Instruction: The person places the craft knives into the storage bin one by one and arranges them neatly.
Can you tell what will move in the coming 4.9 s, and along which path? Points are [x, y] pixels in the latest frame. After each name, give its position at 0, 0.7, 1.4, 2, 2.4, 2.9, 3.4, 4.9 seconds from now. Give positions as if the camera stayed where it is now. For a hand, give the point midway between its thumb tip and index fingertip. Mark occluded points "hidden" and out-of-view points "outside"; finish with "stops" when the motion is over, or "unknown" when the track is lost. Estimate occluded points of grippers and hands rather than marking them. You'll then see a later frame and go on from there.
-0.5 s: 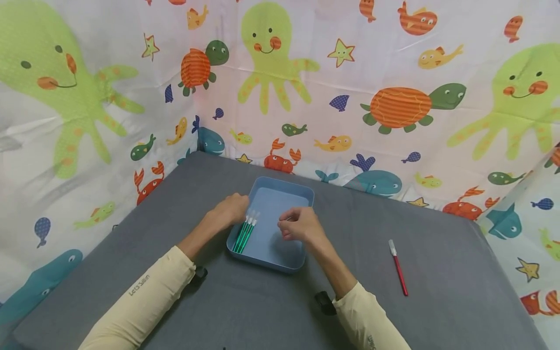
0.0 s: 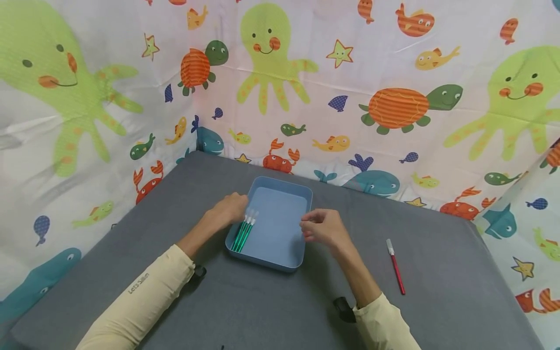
red craft knife with clear cap: [396, 267] [396, 267] [396, 267] [396, 267] [396, 267] [396, 267] [393, 266] [382, 252]
right hand: [303, 222] [332, 228] [360, 235] [384, 247] [397, 255] [398, 260] [395, 265] [382, 251]

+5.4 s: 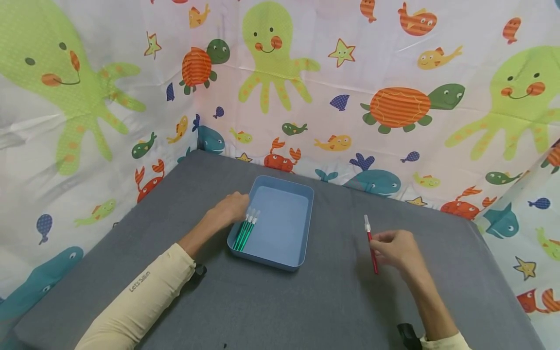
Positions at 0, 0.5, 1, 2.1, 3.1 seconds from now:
red craft knife with clear cap: [371, 244] [353, 238] [335, 232] [293, 231] [260, 237]
right hand: [371, 242] [354, 235] [336, 231] [295, 228] [263, 232]

